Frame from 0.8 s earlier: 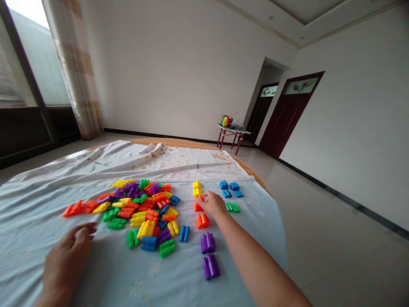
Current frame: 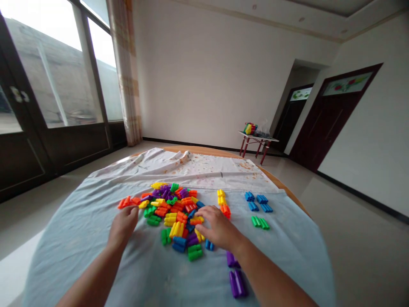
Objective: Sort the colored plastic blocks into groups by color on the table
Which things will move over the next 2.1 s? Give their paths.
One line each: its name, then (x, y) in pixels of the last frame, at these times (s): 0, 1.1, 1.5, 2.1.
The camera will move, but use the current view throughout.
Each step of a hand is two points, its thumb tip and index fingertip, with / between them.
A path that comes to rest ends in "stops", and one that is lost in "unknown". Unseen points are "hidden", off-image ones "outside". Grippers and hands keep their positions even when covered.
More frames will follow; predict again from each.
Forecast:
left hand: (138, 207)/(141, 209) (179, 202)/(178, 203) (174, 206)/(178, 204) (156, 198)/(156, 199)
right hand: (198, 227)/(194, 217) (227, 228)/(221, 220) (221, 231)/(216, 222) (209, 227)/(204, 219)

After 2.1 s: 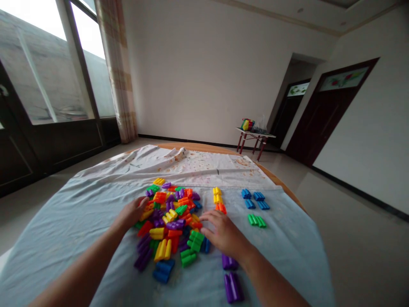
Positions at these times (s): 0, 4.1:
left hand: (147, 198)/(148, 199) (129, 212)/(138, 213)
right hand: (203, 230)/(198, 221) (183, 260)/(180, 251)

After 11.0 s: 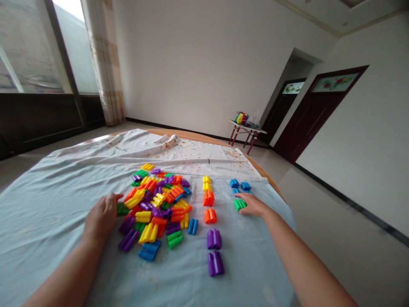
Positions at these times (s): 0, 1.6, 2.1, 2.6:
green plastic block: (175, 240) (252, 203) (248, 204) (246, 205)
right hand: (241, 212)/(234, 195) (255, 208)/(247, 195) (256, 209)/(244, 195) (254, 203)/(246, 193)

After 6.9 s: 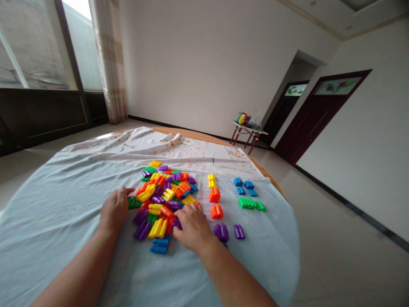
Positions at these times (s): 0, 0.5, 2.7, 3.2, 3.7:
purple plastic block: (178, 223) (176, 235) (248, 233) stops
purple plastic block: (173, 206) (173, 206) (173, 206) (170, 205) (179, 261)
right hand: (175, 227)/(175, 219) (176, 243)/(169, 229) (195, 235)/(189, 225) (172, 211)/(168, 203) (183, 255)/(173, 245)

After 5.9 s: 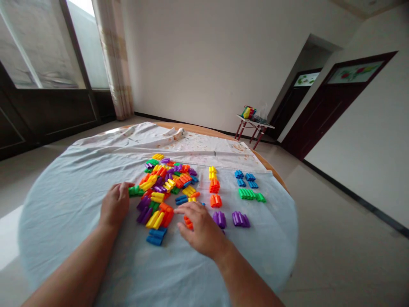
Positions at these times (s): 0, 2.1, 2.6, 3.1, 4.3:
blue plastic block: (157, 236) (240, 179) (242, 177) (241, 174) (238, 179)
orange three-tube block: (189, 223) (189, 223) (189, 223) (189, 223) (180, 214)
right hand: (179, 225)/(172, 213) (242, 183)/(239, 178) (246, 179)/(241, 177) (240, 175)/(236, 173) (184, 218)/(173, 210)

